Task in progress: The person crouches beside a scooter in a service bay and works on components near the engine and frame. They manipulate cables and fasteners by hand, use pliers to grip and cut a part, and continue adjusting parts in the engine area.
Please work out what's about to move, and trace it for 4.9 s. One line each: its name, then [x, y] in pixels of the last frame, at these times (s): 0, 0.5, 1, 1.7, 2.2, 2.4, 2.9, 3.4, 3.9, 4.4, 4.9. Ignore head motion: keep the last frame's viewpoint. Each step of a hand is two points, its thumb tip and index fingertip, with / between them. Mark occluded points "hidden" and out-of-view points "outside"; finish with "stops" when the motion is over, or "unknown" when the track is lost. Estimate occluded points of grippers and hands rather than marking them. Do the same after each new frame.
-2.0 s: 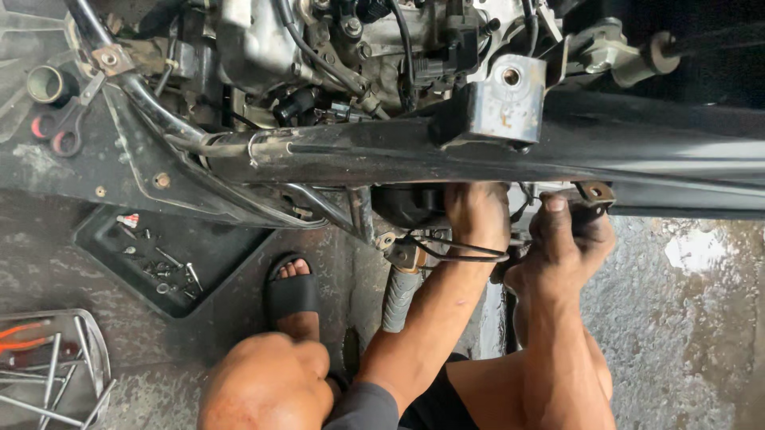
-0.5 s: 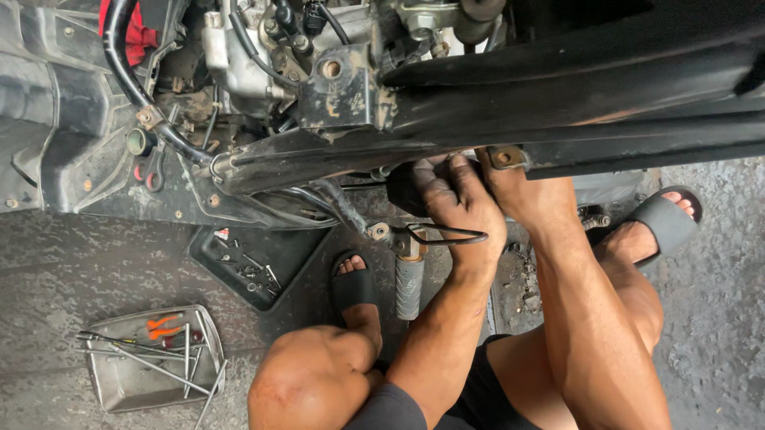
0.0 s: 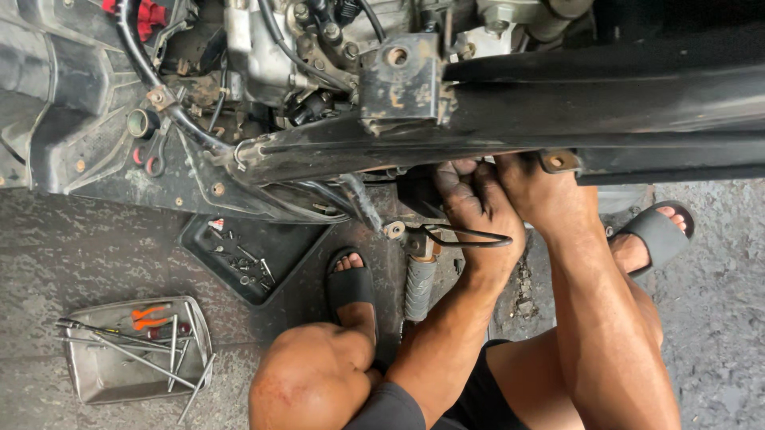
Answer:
left hand: [480, 168]/[475, 159] [482, 177]/[475, 157] [476, 181]/[471, 172] [465, 189]/[459, 176] [467, 190]/[464, 181] [479, 183]/[449, 168] [492, 149]/[500, 155] [496, 150]/[500, 150] [473, 145]/[496, 174] [478, 149]/[494, 173] [465, 153]/[486, 179]
right hand: [496, 151]/[498, 136] [501, 150]/[503, 140] [488, 151]/[498, 139] [470, 160]/[479, 145] [482, 173]/[484, 155] [514, 176]/[504, 158] [519, 140]/[520, 147] [515, 146]/[521, 148] [513, 142]/[517, 142] [533, 128]/[537, 120] [527, 140]/[521, 143]

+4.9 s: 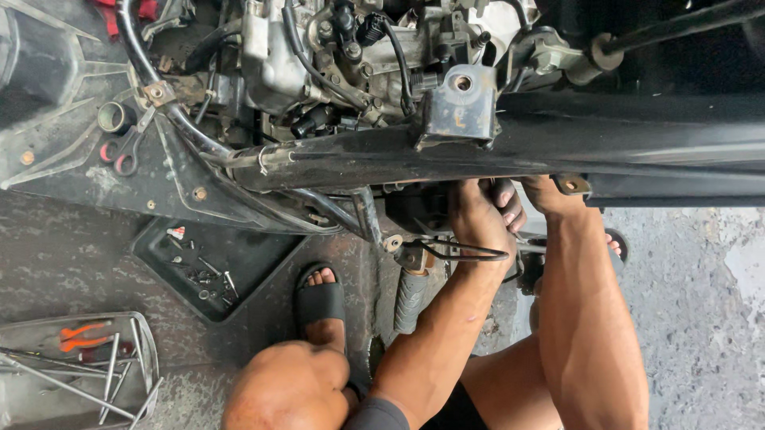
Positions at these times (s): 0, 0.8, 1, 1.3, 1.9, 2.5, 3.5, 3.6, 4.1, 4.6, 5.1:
thin black sleeved wire: [526, 245] [528, 239] [529, 237] [530, 235] [526, 236] [518, 220] [522, 217] [521, 217] [517, 209] [531, 215] [530, 219]
left hand: [470, 161]/[489, 187] [473, 149]/[488, 177] [481, 145]/[491, 174] [480, 152]/[493, 177] [488, 147]/[497, 169] [491, 151]/[482, 173] [495, 148]/[481, 170] [494, 148]/[482, 169] [488, 143]/[481, 166] [470, 150]/[474, 177] [475, 142]/[481, 131]
right hand: [519, 153]/[511, 155] [498, 160]/[498, 157] [503, 155]/[503, 150] [569, 108]/[572, 102] [532, 165]/[540, 158] [495, 128]/[497, 136] [518, 110]/[518, 113] [522, 109]/[521, 112] [500, 99]/[501, 101] [540, 82]/[540, 83] [596, 132]/[586, 127]

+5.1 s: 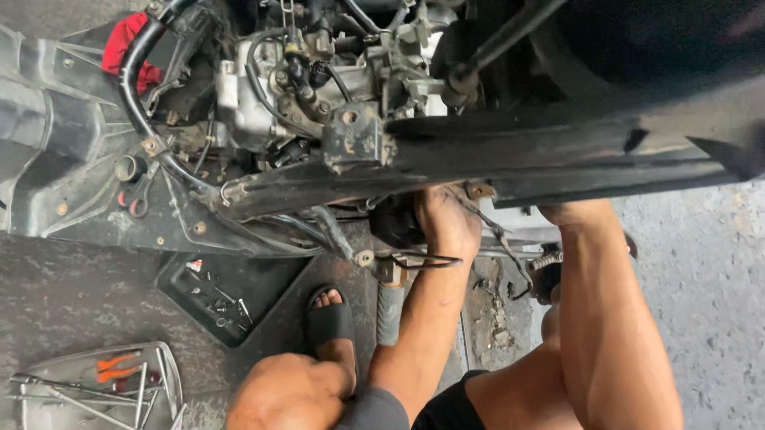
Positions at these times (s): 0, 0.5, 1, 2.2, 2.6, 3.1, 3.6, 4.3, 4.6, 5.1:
thin black sleeved wire: [500, 236] [506, 243] [506, 244] [504, 248] [508, 228] [499, 254] [478, 260] [457, 283] [455, 263] [442, 249]
small flat metal blade: hidden [590, 200] [559, 210] hidden hidden [518, 192] [509, 209] [508, 218] [495, 222] [466, 237]
left hand: [438, 167]/[442, 157] [432, 156]/[445, 145] [436, 156]/[448, 144] [415, 165]/[429, 163] [537, 250]/[533, 275] [487, 211]/[489, 219] [517, 313]/[504, 316] [492, 173]/[510, 153] [434, 167]/[430, 157] [458, 190]/[439, 169]
right hand: [542, 147]/[534, 143] [568, 219]/[537, 224] [520, 222]/[522, 214] [492, 163]/[493, 150] [509, 179]/[502, 161] [499, 211]/[496, 194] [497, 233]/[491, 214] [481, 230]/[475, 217] [474, 235]/[467, 222] [449, 252]/[436, 236]

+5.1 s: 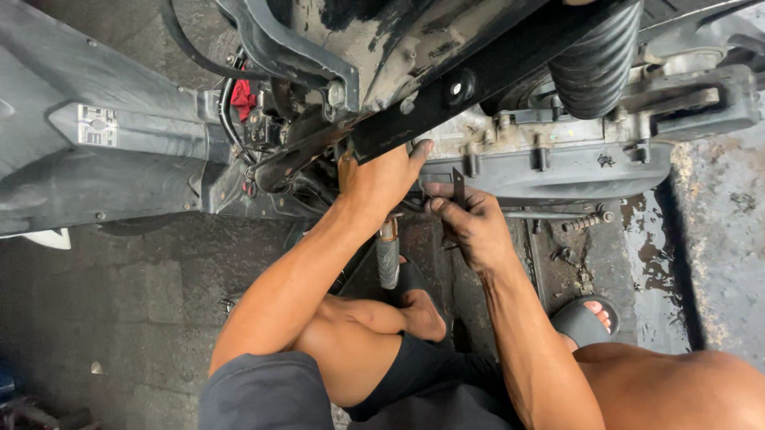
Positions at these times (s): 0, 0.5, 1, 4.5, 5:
thin black sleeved wire: [426, 201] [421, 206] [405, 204] hidden [418, 204]
left hand: [426, 144]/[408, 128] [409, 126]/[407, 120] [391, 149]/[388, 143] [424, 115]/[421, 108] [403, 136]/[398, 127]
right hand: [438, 203]/[430, 190] [438, 189]/[431, 181] [427, 140]/[416, 141] [605, 261]/[583, 239] [445, 127]/[437, 137]

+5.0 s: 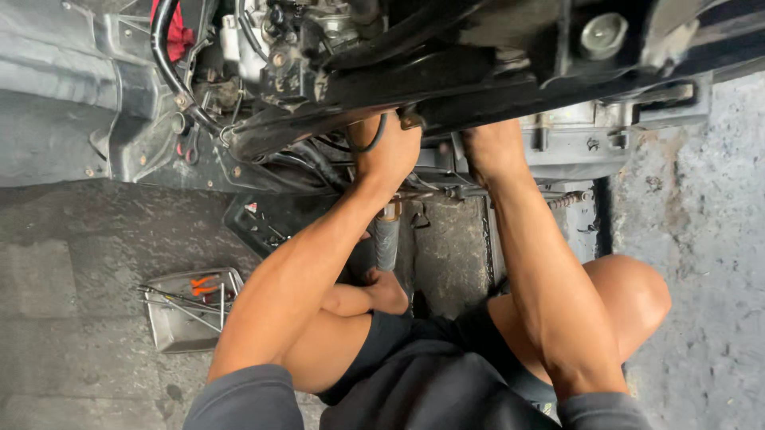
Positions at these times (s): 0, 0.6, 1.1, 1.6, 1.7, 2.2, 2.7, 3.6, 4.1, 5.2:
thin black sleeved wire: [421, 185] [416, 193] [412, 189] [411, 184] [409, 183] [405, 186] [404, 187] [401, 188] hidden [414, 185]
left hand: [411, 110]/[405, 98] [412, 121]/[408, 107] [413, 117]/[404, 100] [409, 109]/[402, 96] [413, 108]/[407, 94] [395, 119]/[395, 121] [391, 108]/[390, 106] [398, 104]/[396, 98] [396, 108]/[394, 101] [416, 92]/[411, 78]
right hand: [458, 104]/[446, 114] [432, 104]/[443, 73] [427, 114]/[427, 105] [424, 106]/[427, 96] [424, 109]/[428, 99] [423, 104]/[428, 97] [424, 94]/[417, 91] [422, 105]/[422, 112] [424, 110]/[424, 102] [453, 111]/[461, 101]

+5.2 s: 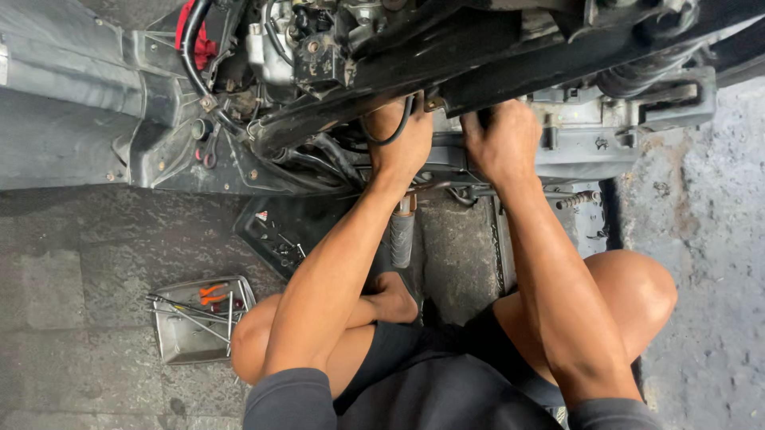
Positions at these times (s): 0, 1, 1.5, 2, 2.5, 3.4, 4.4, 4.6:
thin black sleeved wire: [428, 179] [427, 182] [432, 182] [426, 180] [445, 163] [461, 186] [447, 182] [447, 182]
left hand: [430, 89]/[425, 77] [426, 74]/[426, 81] [428, 83]/[420, 92] [425, 92]/[421, 84] [420, 97]/[420, 100] [436, 98]/[425, 88] [432, 97]/[419, 78] [434, 98]/[421, 83]
right hand: [464, 109]/[472, 101] [478, 139]/[481, 128] [486, 125]/[487, 115] [427, 120]/[430, 105] [449, 100]/[450, 102] [437, 100]/[441, 98] [456, 86]/[455, 91] [452, 80]/[461, 86]

